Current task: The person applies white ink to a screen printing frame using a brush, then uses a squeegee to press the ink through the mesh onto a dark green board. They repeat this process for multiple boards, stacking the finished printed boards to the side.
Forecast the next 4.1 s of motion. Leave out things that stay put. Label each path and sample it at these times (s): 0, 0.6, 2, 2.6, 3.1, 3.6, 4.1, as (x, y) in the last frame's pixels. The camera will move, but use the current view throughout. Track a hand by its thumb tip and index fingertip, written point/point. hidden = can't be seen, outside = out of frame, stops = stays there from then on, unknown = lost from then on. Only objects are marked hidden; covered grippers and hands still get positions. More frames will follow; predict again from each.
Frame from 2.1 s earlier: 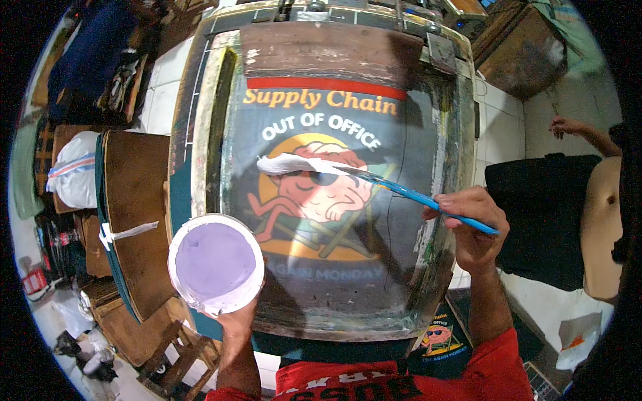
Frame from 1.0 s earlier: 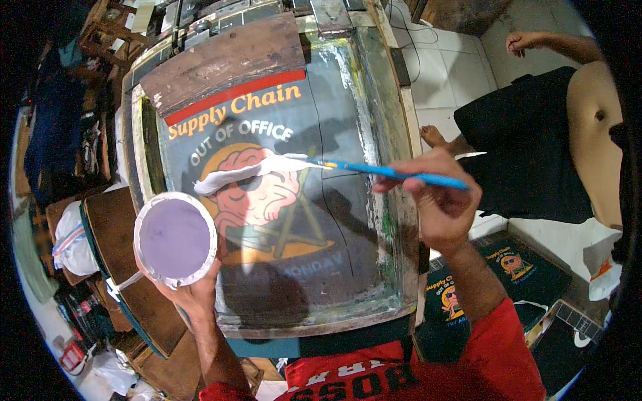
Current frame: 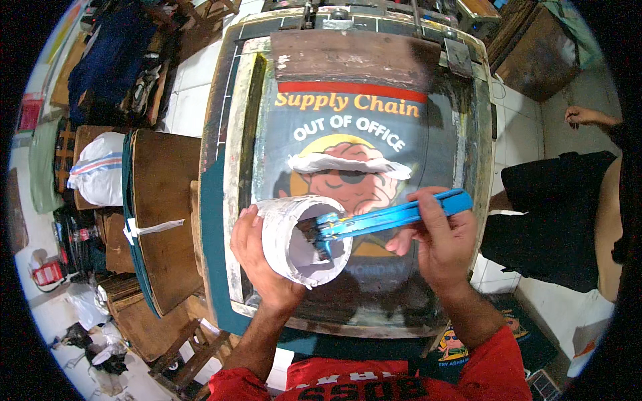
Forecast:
white ink tub: (305, 241) (240, 234) (229, 223) (244, 212) (355, 208) (341, 342) (286, 349)
blue-handled ink brush: (386, 218) (383, 149) (424, 188) (452, 192) (453, 209) (392, 350) (293, 335)
left hand: (307, 245)/(258, 214) (266, 247)/(194, 222) (268, 231)/(224, 210) (274, 230)/(199, 193) (344, 229)/(317, 165) (335, 344)/(300, 297) (254, 359)/(241, 347)
right hand: (426, 196)/(409, 199) (411, 151)/(401, 142) (447, 199)/(441, 189) (481, 207)/(477, 196) (487, 238)/(482, 213) (327, 363)/(328, 311) (283, 370)/(279, 340)

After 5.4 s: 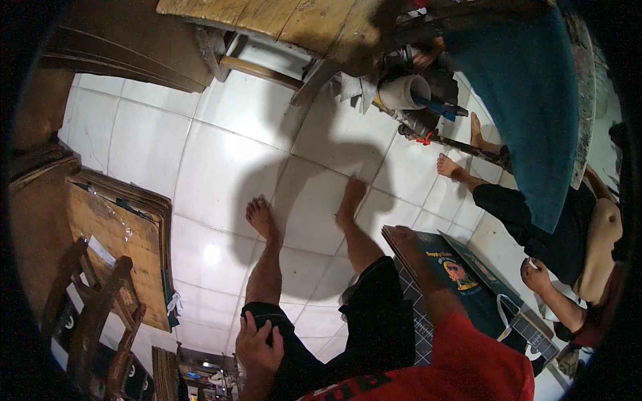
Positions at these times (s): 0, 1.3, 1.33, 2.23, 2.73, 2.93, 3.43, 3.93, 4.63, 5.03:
wooden squeegee with red blade: hidden hidden hidden hidden (562, 14) (565, 18) (565, 26) (572, 27) hidden hidden
left hand: (276, 334)/(266, 319) (306, 340)/(284, 320) (311, 341)/(290, 323) (535, 121)/outside (543, 116)/outside (541, 119)/outside (544, 128)/outside (544, 132)/outside (548, 135)/outside (548, 136)/outside
right hand: (387, 232)/(392, 225) (405, 280)/(400, 275) (407, 282)/(402, 274) unknown

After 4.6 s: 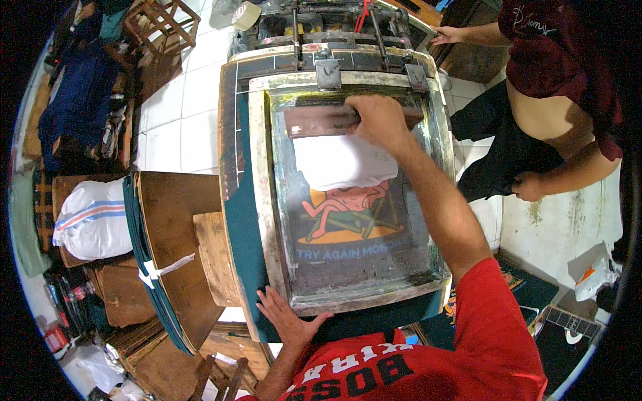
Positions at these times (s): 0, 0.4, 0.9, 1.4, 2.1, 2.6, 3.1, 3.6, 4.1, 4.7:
wooden squeegee with red blade: (351, 119) (355, 120) (359, 168) (357, 133) (367, 181) (369, 166) (371, 174) (357, 114) (382, 191) outside
screen printing frame: (349, 190) (349, 190) (349, 190) (349, 190) (350, 194) (351, 195) (352, 195) (354, 195) (355, 200) (379, 183)
left hand: (331, 316)/(270, 289) (331, 316)/(270, 289) (331, 316)/(271, 289) (330, 317)/(270, 290) (305, 310)/(270, 286) (302, 319)/(271, 298) (305, 320)/(270, 296) (302, 321)/(269, 298) (305, 317)/(268, 294) (320, 396)/(200, 353)
right hand: (354, 128)/(351, 109) (358, 125)/(354, 112) (365, 176)/(360, 160) (365, 143)/(357, 128) (369, 191)/(360, 174) (370, 175)/(363, 159) (380, 185)/(369, 166) (356, 123)/(353, 102) (388, 193)/(384, 170) (522, 341)/(556, 325)

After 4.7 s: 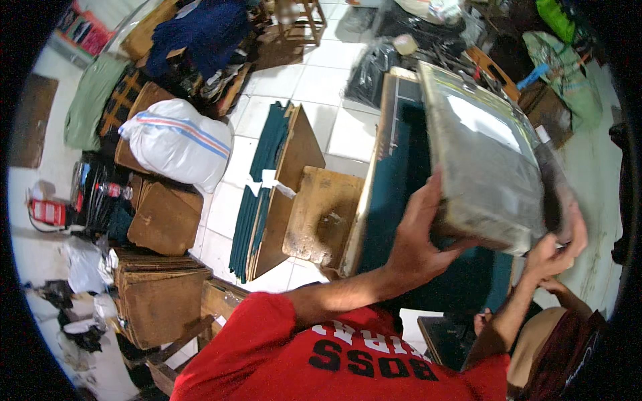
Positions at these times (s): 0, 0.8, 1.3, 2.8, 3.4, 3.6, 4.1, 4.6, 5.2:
wooden squeegee with red blade: (555, 190) hidden hidden hidden hidden hidden hidden hidden (540, 167)
screen printing frame: (487, 155) (534, 75) (545, 46) hidden (476, 22) (488, 25) (519, 59) (515, 80) (485, 163)
left hand: (467, 245)/(434, 166) (227, 214)/(225, 214) (221, 224)/(219, 221) (356, 202)/(356, 192) (426, 211)/(425, 201) (442, 243)/(441, 231) (374, 223)/(376, 211) (364, 229)/(367, 217) (413, 173)/(449, 176)

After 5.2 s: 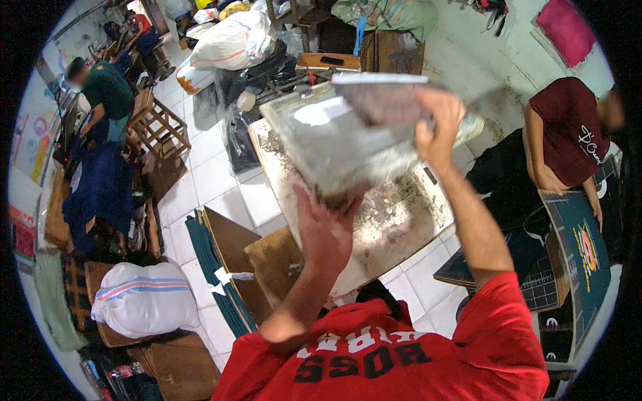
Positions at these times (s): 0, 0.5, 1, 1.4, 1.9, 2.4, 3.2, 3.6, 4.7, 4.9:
wooden squeegee with red blade: (383, 100) (390, 222) stops
screen printing frame: (356, 135) (354, 177) (354, 175) (351, 178) (354, 178) (363, 171) (360, 166) (360, 174) (357, 170) (350, 167)
black metal rod with clamp: hidden hidden hidden hidden hidden hidden (462, 196) (478, 201) hidden hidden
left hand: (293, 193)/(325, 171) (321, 241)/(332, 240) (351, 250)/(337, 245) (352, 249)/(335, 247) (349, 255)/(330, 252) (344, 271)/(325, 267) (338, 275)/(319, 271) (343, 265)/(327, 258) (329, 274)/(300, 278) (327, 289)/(308, 305)
right hand: (420, 121)/(417, 97) (392, 231)/(386, 223) (397, 247)/(389, 232) (426, 252)/(437, 238) (457, 208)/(460, 211) (429, 217)/(431, 224) (481, 179)/(476, 179) (498, 171)/(494, 175) (467, 201)/(464, 200) (492, 203)/(491, 204)

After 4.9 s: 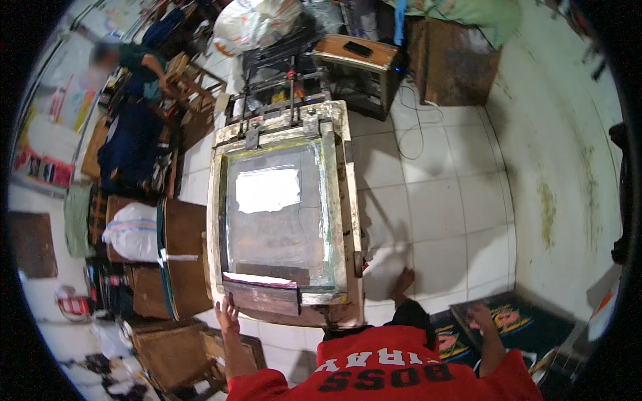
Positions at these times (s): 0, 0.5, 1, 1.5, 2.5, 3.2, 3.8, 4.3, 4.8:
roll of clear tape: (221, 103) (221, 103) (225, 102) (221, 71) outside outside (429, 12) (514, 149) (476, 292)
left hand: (223, 300)/(216, 300) (203, 223)/(185, 231) (229, 110)/(215, 111) (235, 86)/(229, 84) (396, 11)/outside outside (419, 31)/(405, 32) (508, 177)/(478, 189) (473, 305)/(444, 316)
right hand: (468, 310)/(467, 308) (484, 218)/(485, 209) (516, 185)/(514, 188) (431, 92)/(429, 91) outside outside (419, 15)/(413, 28) (484, 132)/(488, 161) (455, 274)/(449, 299)

